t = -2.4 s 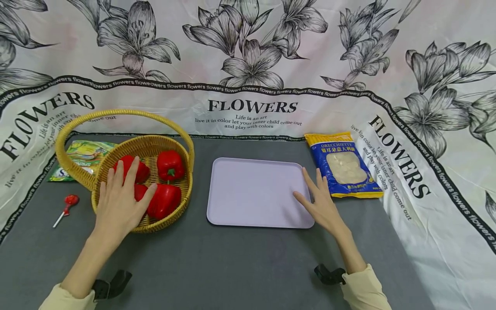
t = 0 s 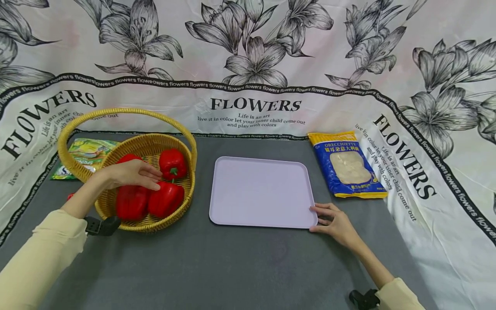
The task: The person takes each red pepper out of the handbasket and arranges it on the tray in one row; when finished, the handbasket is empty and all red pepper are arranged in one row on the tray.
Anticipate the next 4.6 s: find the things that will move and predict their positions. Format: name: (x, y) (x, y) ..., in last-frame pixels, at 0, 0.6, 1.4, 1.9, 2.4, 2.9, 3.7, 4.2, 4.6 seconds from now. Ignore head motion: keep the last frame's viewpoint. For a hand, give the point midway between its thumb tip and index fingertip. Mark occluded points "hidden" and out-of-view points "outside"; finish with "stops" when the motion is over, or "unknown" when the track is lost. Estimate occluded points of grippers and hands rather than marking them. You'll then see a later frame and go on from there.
left hand: (167, 180) (169, 186) (174, 188) (178, 191) (178, 192) (178, 192) (176, 194) stops

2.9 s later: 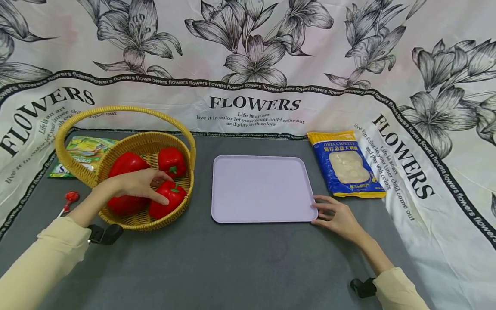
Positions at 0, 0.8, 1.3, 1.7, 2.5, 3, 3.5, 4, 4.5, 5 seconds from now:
red bell pepper: (167, 199) (167, 200) (168, 198) (167, 196) (162, 195) (160, 184) (164, 180) (178, 180) (202, 177) (231, 172)
left hand: (176, 191) (175, 193) (173, 191) (174, 195) (169, 192) (165, 179) (171, 175) (184, 174) (208, 171) (235, 167)

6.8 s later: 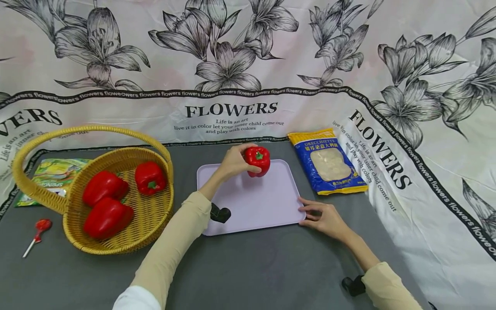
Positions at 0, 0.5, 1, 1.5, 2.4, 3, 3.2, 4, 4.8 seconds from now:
red bell pepper: (257, 161) (261, 161) (267, 159) (271, 159) (275, 159) (279, 160) stops
left hand: (263, 157) (269, 158) (274, 156) (279, 155) (279, 156) (280, 156) (282, 155) (276, 150) (250, 165)

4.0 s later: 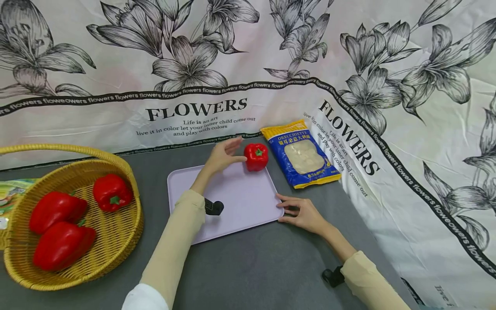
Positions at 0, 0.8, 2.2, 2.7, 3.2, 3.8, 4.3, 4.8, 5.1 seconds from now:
left hand: (248, 148) (221, 168) (148, 202) (104, 194) (106, 200) (108, 198) (118, 193) stops

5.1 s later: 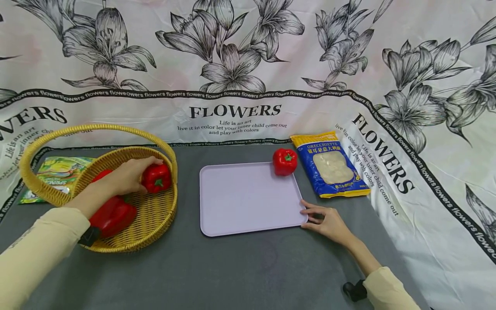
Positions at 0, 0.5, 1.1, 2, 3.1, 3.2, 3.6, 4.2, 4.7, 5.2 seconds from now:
red bell pepper: (157, 177) (156, 177) (154, 176) (152, 168) (148, 173) (148, 177) (150, 179) (145, 176) (129, 184) (131, 193)
left hand: (161, 177) (161, 177) (163, 177) (158, 166) (152, 174) (152, 176) (154, 179) (146, 174) (129, 182) (128, 191)

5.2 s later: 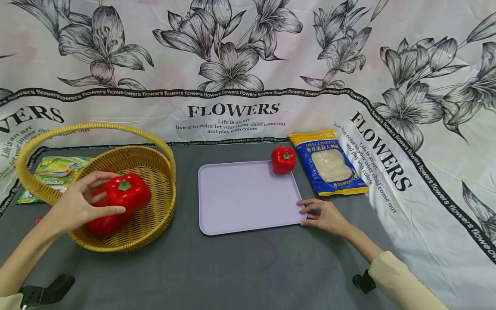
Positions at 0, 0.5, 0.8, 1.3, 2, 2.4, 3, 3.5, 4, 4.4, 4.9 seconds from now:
red bell pepper: (129, 192) (133, 191) (139, 191) (155, 191) (193, 181) (205, 179) (224, 174) (245, 169) (256, 165) stops
left hand: (127, 191) (131, 189) (138, 187) (153, 185) (191, 175) (204, 172) (224, 167) (244, 162) (256, 158) stops

